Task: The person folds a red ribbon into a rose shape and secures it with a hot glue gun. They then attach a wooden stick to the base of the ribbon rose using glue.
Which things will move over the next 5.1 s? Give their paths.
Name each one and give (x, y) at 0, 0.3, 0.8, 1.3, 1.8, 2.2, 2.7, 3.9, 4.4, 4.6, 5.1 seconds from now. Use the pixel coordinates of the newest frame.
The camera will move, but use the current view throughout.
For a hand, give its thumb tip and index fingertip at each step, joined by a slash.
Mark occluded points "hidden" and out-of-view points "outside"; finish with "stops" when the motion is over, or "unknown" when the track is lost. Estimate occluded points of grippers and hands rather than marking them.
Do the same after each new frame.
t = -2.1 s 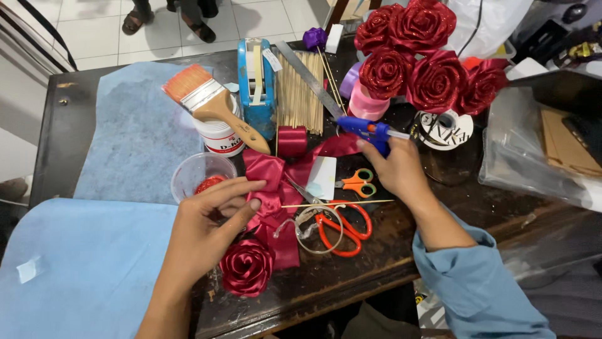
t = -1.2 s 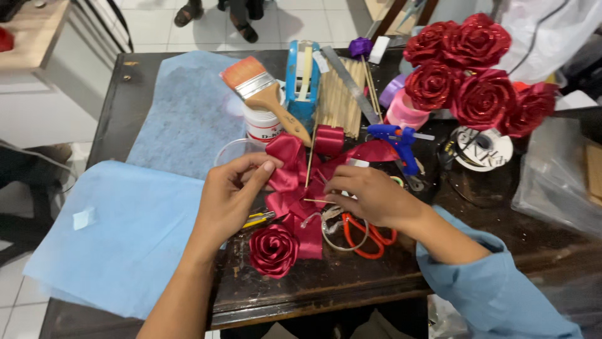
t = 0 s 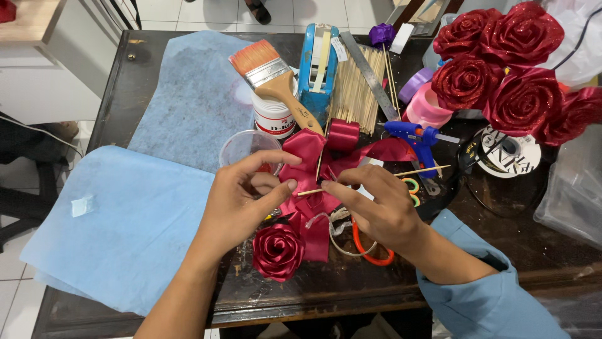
thin wooden skewer: (373, 180) (368, 183) (366, 190) (375, 188) (372, 193) (376, 195) (378, 189) (386, 197) (387, 191) (389, 193) (390, 198)
folded red satin ribbon petal: (302, 160) (303, 161) (301, 163) (304, 158) (305, 156) (314, 156) (315, 160) (325, 168) (306, 161) stops
left hand: (291, 186)/(297, 161) (295, 191)/(298, 161) (292, 192)/(294, 162) (301, 194)/(281, 140) (309, 198)/(279, 159) (305, 189)/(263, 176) (310, 193)/(269, 183) (316, 200)/(279, 192) (308, 190)/(277, 171) (307, 189)/(277, 173) (305, 186)/(271, 174)
right hand: (340, 185)/(325, 187) (336, 188)/(323, 191) (338, 192)/(324, 196) (340, 192)/(340, 183) (335, 197)/(335, 188) (339, 199)/(333, 188) (323, 193)/(337, 193) (322, 201)/(345, 206) (334, 190)/(332, 194) (331, 191)/(330, 193) (330, 195)/(324, 194)

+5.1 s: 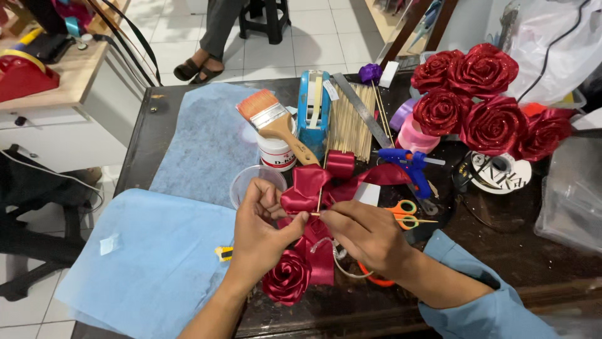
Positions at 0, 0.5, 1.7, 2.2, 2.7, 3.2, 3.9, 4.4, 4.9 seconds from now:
thin wooden skewer: (371, 218) (367, 218) (364, 218) (354, 216) (351, 214) (354, 212) (354, 212) (357, 210) (357, 216)
folded red satin ribbon petal: (304, 189) (303, 192) (302, 191) (300, 187) (296, 185) (294, 181) (295, 184) (293, 188) (295, 190)
left hand: (305, 214)/(275, 205) (306, 214)/(275, 205) (303, 213)/(276, 198) (298, 209)/(271, 199) (299, 207)/(271, 193) (287, 195)/(270, 178) (289, 199)/(274, 174) (291, 198)/(290, 189) (290, 203)/(287, 197)
right hand: (326, 219)/(320, 219) (327, 220)/(321, 219) (326, 217)/(320, 217) (327, 216)/(322, 217) (330, 213)/(322, 211) (331, 212)/(320, 210) (330, 211)/(321, 209) (332, 215)/(323, 206) (331, 223)/(322, 215)

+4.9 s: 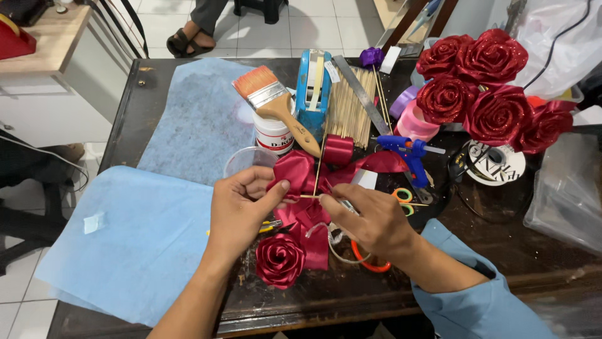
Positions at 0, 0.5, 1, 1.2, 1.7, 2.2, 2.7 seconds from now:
thin wooden skewer: (357, 201) (359, 199) (361, 196) (365, 195) (368, 195) (365, 193) (363, 194)
folded red satin ribbon petal: (293, 172) (294, 179) (290, 177) (291, 179) (292, 180) (291, 186) (290, 189)
left hand: (287, 186)/(284, 179) (289, 191)/(284, 177) (296, 190)/(294, 171) (298, 194)/(297, 177) (297, 195)/(295, 180) (301, 199)/(298, 183) (294, 197)/(295, 189)
right hand: (330, 207)/(321, 199) (337, 205)/(321, 195) (342, 204)/(322, 194) (346, 200)/(325, 190) (339, 200)/(327, 192) stops

